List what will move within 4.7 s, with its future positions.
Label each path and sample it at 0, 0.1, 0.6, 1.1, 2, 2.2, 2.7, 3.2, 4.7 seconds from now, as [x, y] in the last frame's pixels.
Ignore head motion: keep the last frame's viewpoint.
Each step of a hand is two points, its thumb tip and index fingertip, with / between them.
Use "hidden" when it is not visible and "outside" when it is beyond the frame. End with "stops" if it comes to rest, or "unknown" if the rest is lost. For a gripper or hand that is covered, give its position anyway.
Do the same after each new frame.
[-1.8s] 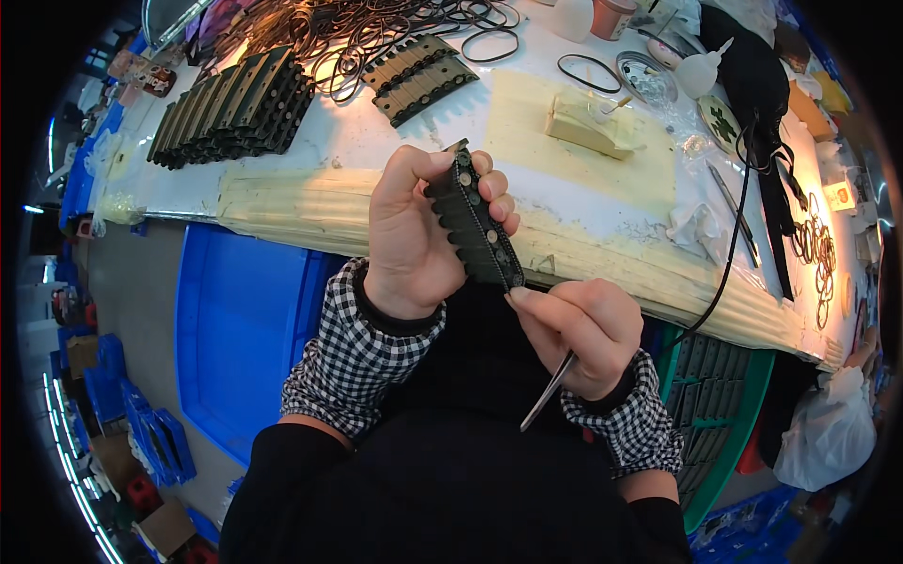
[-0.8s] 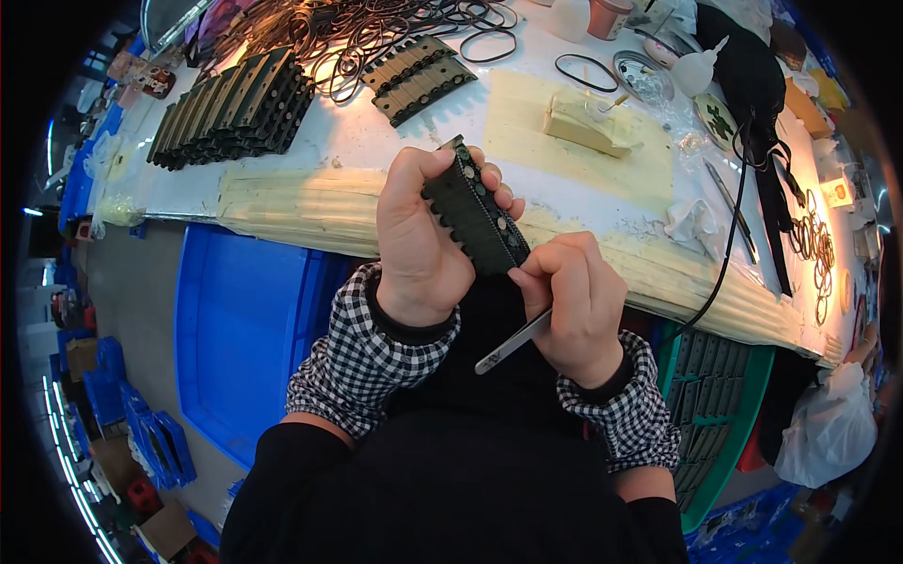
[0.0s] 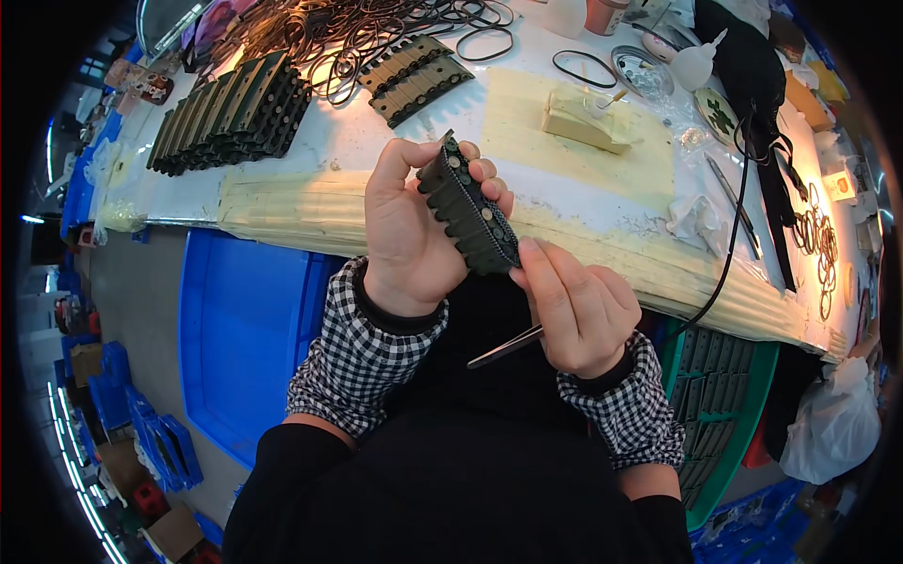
green camouflage toy tank chassis: [468, 209] [469, 207] [471, 221] [469, 226] [481, 223] [472, 213] [485, 235] [530, 210] [538, 214]
metal tweezers: [514, 344] [518, 342] [572, 332] [539, 344] [620, 351] [627, 322] [618, 291] [666, 144] [710, 165]
thin glue applicator stick: [614, 100] [614, 100] [614, 100] [614, 100] [614, 100] [614, 100] [614, 100] [614, 100] [635, 93]
left hand: [426, 143]/[460, 151] [426, 142]/[460, 150] [423, 175]/[468, 185] [424, 187]/[471, 192] [457, 192]/[486, 193] [487, 218]/[504, 195] [515, 242]/[509, 214] [505, 136]/[538, 150] [511, 148]/[545, 166]
right hand: [521, 267]/[534, 243] [519, 265]/[535, 238] [527, 270]/[538, 255] [525, 268]/[536, 261] [556, 291]/[573, 254] [556, 255]/[561, 228] [530, 248]/[542, 247] [642, 115]/[649, 102] [653, 89]/[657, 96]

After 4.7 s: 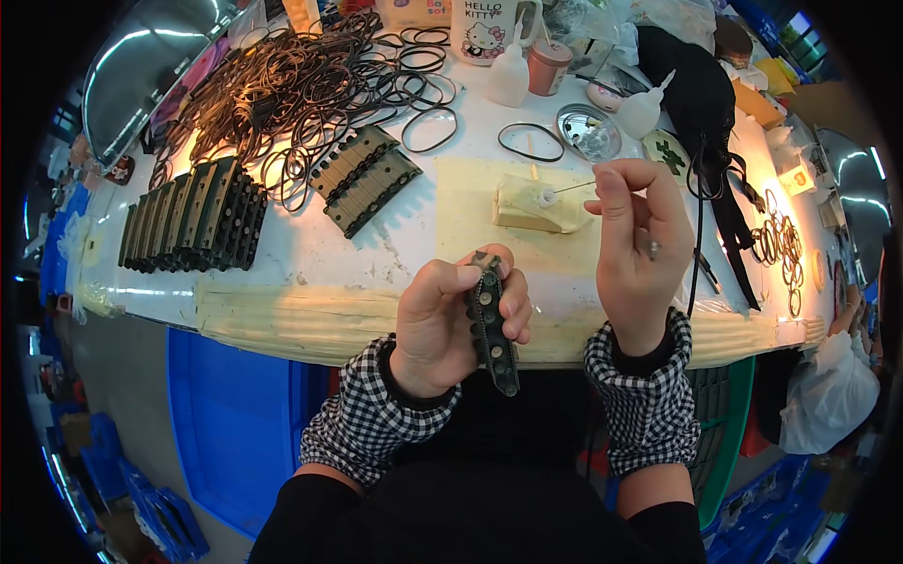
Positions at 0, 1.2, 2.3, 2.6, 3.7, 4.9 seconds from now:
green camouflage toy tank chassis: [491, 323] [496, 314] [490, 302] [480, 302] [476, 319] [475, 329]
metal tweezers: [653, 248] [668, 274] [633, 360] [641, 272] [630, 325] [611, 328]
thin glue applicator stick: [577, 185] [553, 241] [552, 286] [574, 199] [564, 191] [564, 191]
left hand: [460, 263]/[494, 273] [477, 266]/[506, 262] [499, 321]/[500, 265] [496, 321]/[491, 263] [489, 331]/[483, 299] [506, 338]/[486, 319]
right hand: [596, 177]/[601, 180] [597, 206]/[578, 216] [571, 266]/[568, 255] [592, 186]/[598, 185] [528, 330]/[528, 308] [516, 340]/[522, 319]

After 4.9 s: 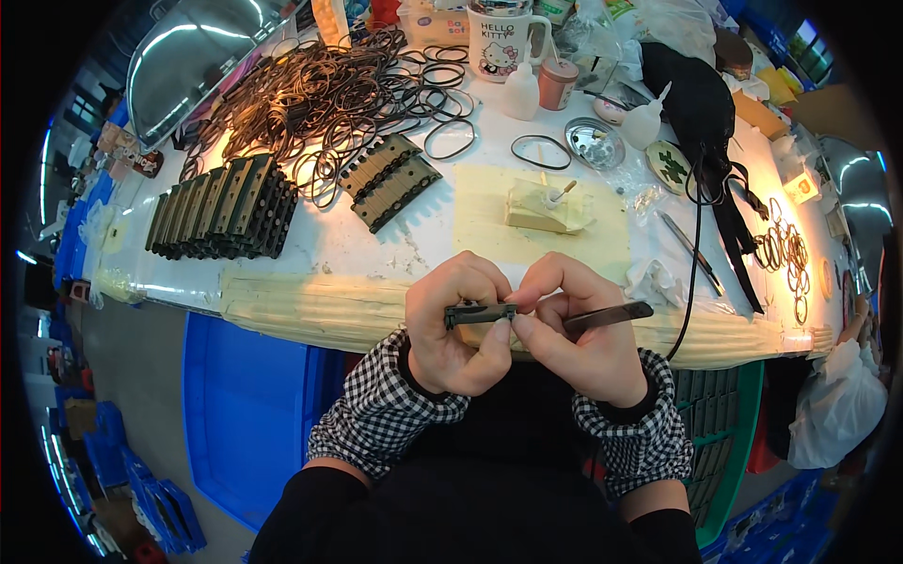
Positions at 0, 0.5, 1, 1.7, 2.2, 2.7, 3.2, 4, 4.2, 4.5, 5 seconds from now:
green camouflage toy tank chassis: [480, 314] [409, 302] [383, 274] [386, 276] [355, 283] [405, 355] [428, 363] [430, 368] [414, 367] [415, 358] [411, 367]
metal tweezers: [604, 317] [593, 322] [293, 126] [320, 140] [352, 159] [597, 262] [612, 281] [601, 282] [600, 271] [582, 293] [572, 292]
black rubber track loop: hidden hidden hidden hidden [324, 153] [471, 290] [507, 329] [504, 324] [488, 315] [480, 327] [482, 346]
left hand: [508, 324]/[490, 305] [410, 309]/[411, 282] [376, 281]/[371, 216] [385, 297]/[374, 222] [347, 299]/[345, 226] [384, 369]/[434, 297] [401, 369]/[464, 294] [412, 379]/[475, 297] [386, 375]/[453, 298] [383, 361]/[449, 282] [379, 367]/[454, 293]
right hand: [517, 326]/[523, 307] [495, 317]/[489, 273] [319, 105]/[307, 100] [273, 106]/[276, 105] [360, 157]/[351, 146] [528, 290]/[509, 271] [541, 293]/[529, 295] [541, 288]/[523, 290] [537, 280]/[518, 291] [516, 308]/[503, 321] [507, 309]/[497, 312]

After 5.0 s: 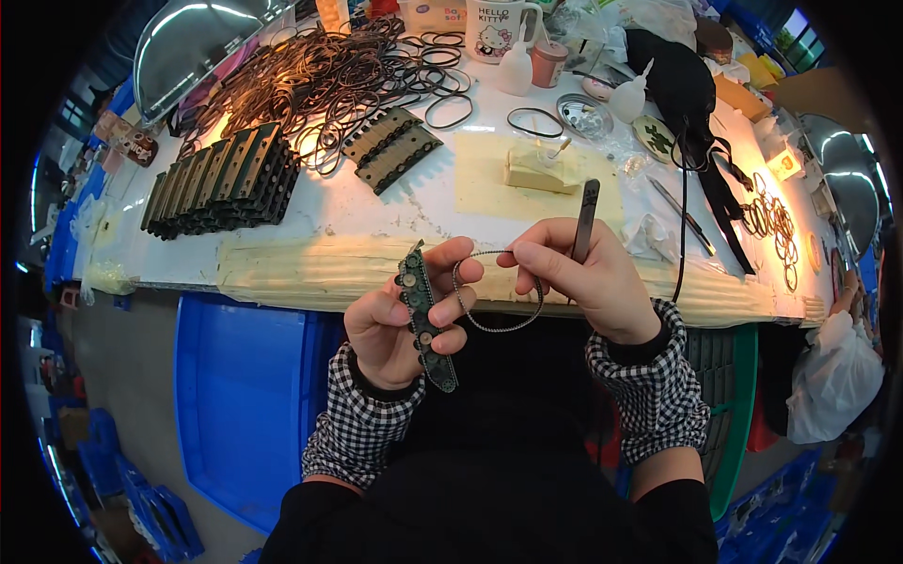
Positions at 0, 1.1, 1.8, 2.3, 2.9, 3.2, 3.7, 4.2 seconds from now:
green camouflage toy tank chassis: [425, 316] [464, 314] [453, 295] [442, 259] [449, 243] [460, 238] [450, 237] [438, 231]
metal tweezers: [583, 233] [597, 254] [588, 249] [600, 238] [557, 203] [553, 211] [548, 198] [501, 235]
black rubber track loop: [498, 290] [513, 264] [514, 252] [509, 217] [462, 201] [470, 189] [463, 197] [467, 203]
left hand: [391, 317]/[468, 238] [464, 341]/[509, 272] [457, 314]/[495, 230] [416, 241]/[430, 202] [495, 256]/[434, 183] [485, 257]/[437, 185] [475, 257]/[422, 187] [460, 258]/[402, 186]
right hand: [522, 250]/[510, 259] [542, 252]/[527, 258] [531, 264]/[519, 271] [531, 240]/[526, 238] [483, 219]/[481, 214] [490, 212]/[488, 211] [481, 216]/[483, 215] [466, 243]/[472, 240]

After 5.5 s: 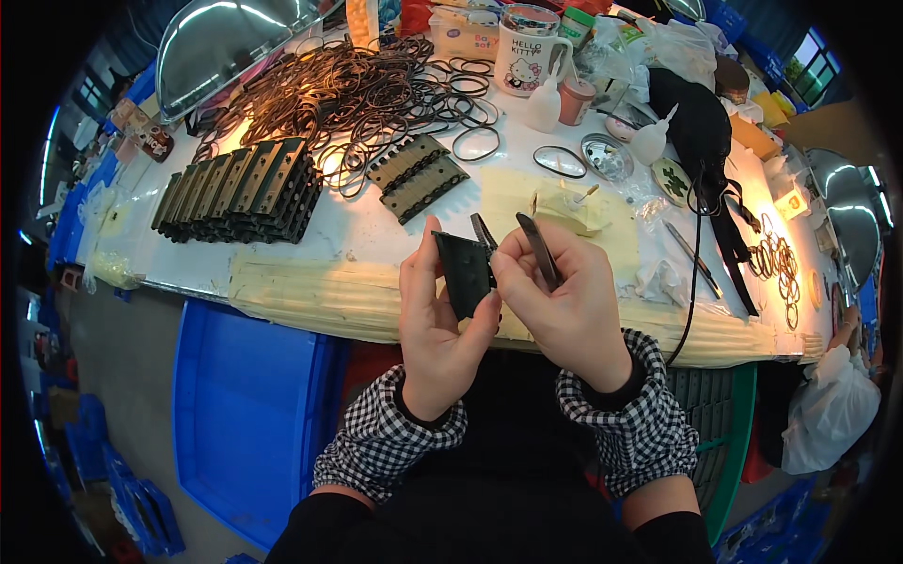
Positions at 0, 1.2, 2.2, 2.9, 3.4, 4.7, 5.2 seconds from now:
green camouflage toy tank chassis: [464, 274] [486, 275] [472, 282] [467, 279] [467, 276] [492, 329] [503, 328]
metal tweezers: [540, 254] [453, 373] [574, 255] [542, 267] [517, 280] [560, 305] [567, 325]
black rubber track loop: [485, 237] [498, 262] [496, 252] [502, 246] [499, 248] [518, 329] [521, 333]
left hand: [493, 299]/[430, 219] [488, 311]/[478, 243] [497, 302]/[433, 224] [499, 302]/[430, 225] [504, 298]/[429, 220] [487, 292]/[526, 292] [500, 303]/[529, 282]
right hand: [495, 264]/[504, 266] [493, 327]/[496, 277] [520, 266]/[523, 272] [503, 276]/[512, 277] [499, 283]/[513, 282] [519, 288]/[517, 274] [526, 304]/[529, 287]

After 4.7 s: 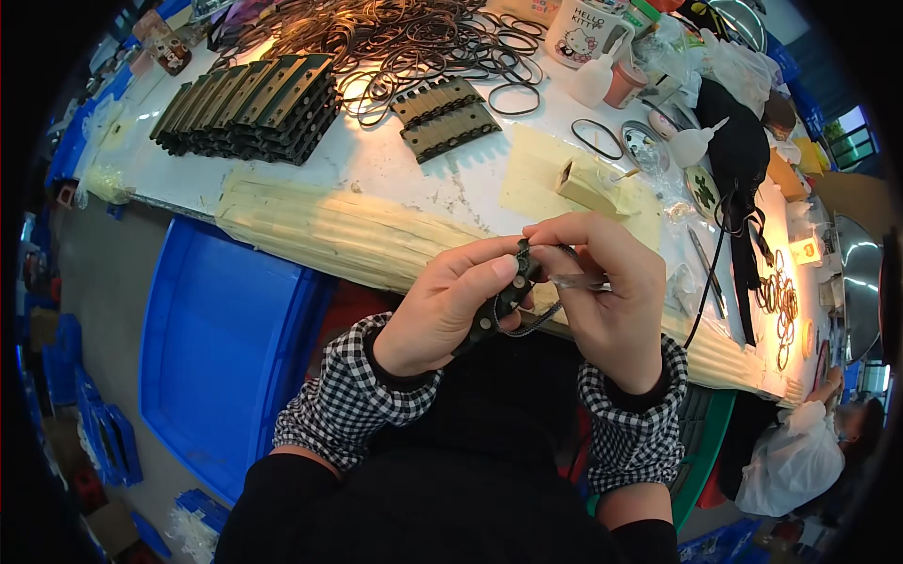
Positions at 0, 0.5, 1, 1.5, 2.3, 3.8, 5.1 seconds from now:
green camouflage toy tank chassis: [501, 293] [511, 295] [521, 296] [521, 301] [526, 300] [532, 287] [521, 297]
metal tweezers: [581, 282] [581, 306] [584, 322] [583, 342] [568, 358] [593, 357] [569, 358]
black rubber track loop: [529, 299] [529, 304] [536, 305] [536, 311] [540, 315] [546, 318] [543, 308]
left hand: [505, 251]/[543, 262] [514, 267]/[546, 252] [523, 278]/[558, 262] [521, 290]/[557, 269] [532, 285]/[560, 272] [538, 300]/[557, 259] [525, 274]/[542, 233]
right hand: [540, 254]/[542, 238] [541, 274]/[548, 256] [547, 272]/[557, 257] [550, 283]/[556, 268] [559, 301]/[557, 276] [558, 290]/[566, 275] [552, 287]/[558, 271]

